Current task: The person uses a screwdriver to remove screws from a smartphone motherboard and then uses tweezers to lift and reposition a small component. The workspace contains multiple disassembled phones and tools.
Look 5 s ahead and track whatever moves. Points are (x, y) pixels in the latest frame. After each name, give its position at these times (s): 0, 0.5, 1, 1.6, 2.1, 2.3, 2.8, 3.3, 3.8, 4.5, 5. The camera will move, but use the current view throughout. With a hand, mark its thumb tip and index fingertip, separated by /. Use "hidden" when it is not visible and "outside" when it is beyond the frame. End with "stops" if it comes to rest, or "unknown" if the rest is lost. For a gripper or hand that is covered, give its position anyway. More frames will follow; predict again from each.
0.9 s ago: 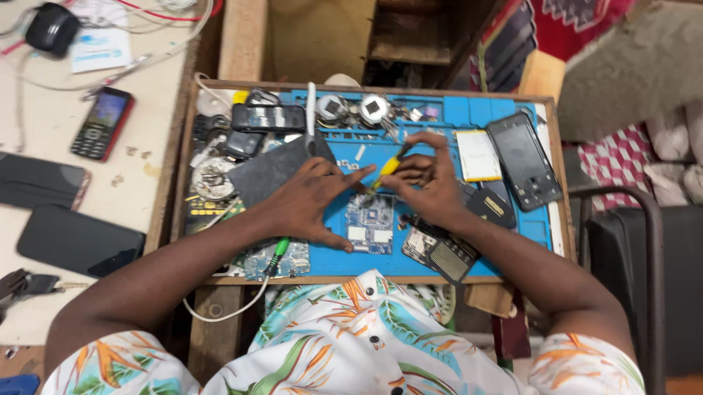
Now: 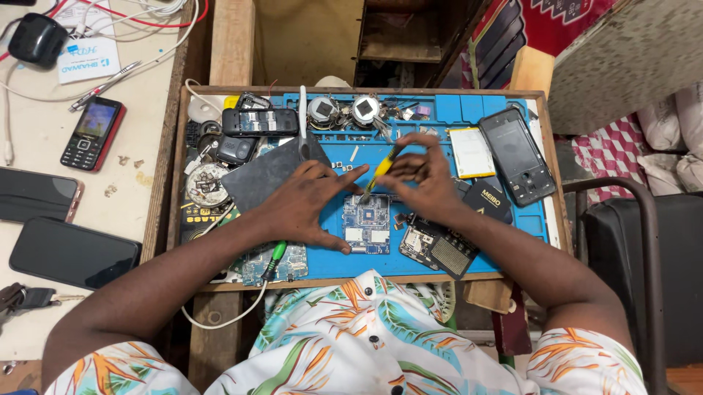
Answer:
yellow and black screwdriver: (383, 167) (387, 163) (384, 168) (375, 180) (386, 162) (376, 175) (379, 171) (387, 161) (381, 169) (386, 162) (387, 165)

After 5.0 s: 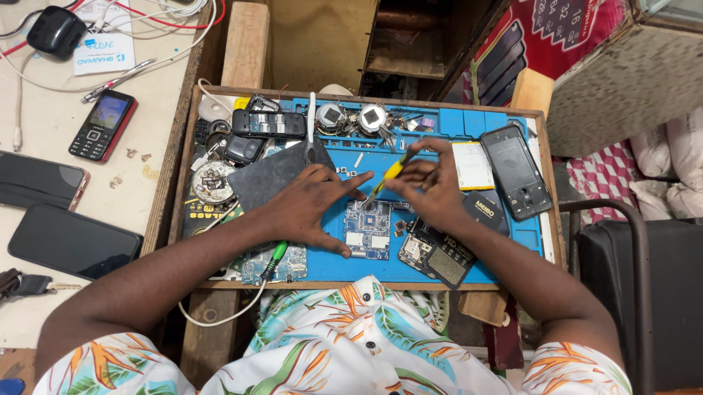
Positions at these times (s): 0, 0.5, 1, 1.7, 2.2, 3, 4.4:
yellow and black screwdriver: (393, 171) (387, 176) (409, 155) (409, 146) (417, 143) (421, 144) (396, 169)
blue smartphone motherboard: (368, 229) (368, 228) (366, 227) (363, 212) stops
right hand: (390, 186)/(413, 149) (389, 187)/(409, 149) (405, 166)/(429, 131) (401, 154)/(432, 124) (412, 152)/(443, 119) (417, 152)/(446, 121) (393, 185)/(412, 147)

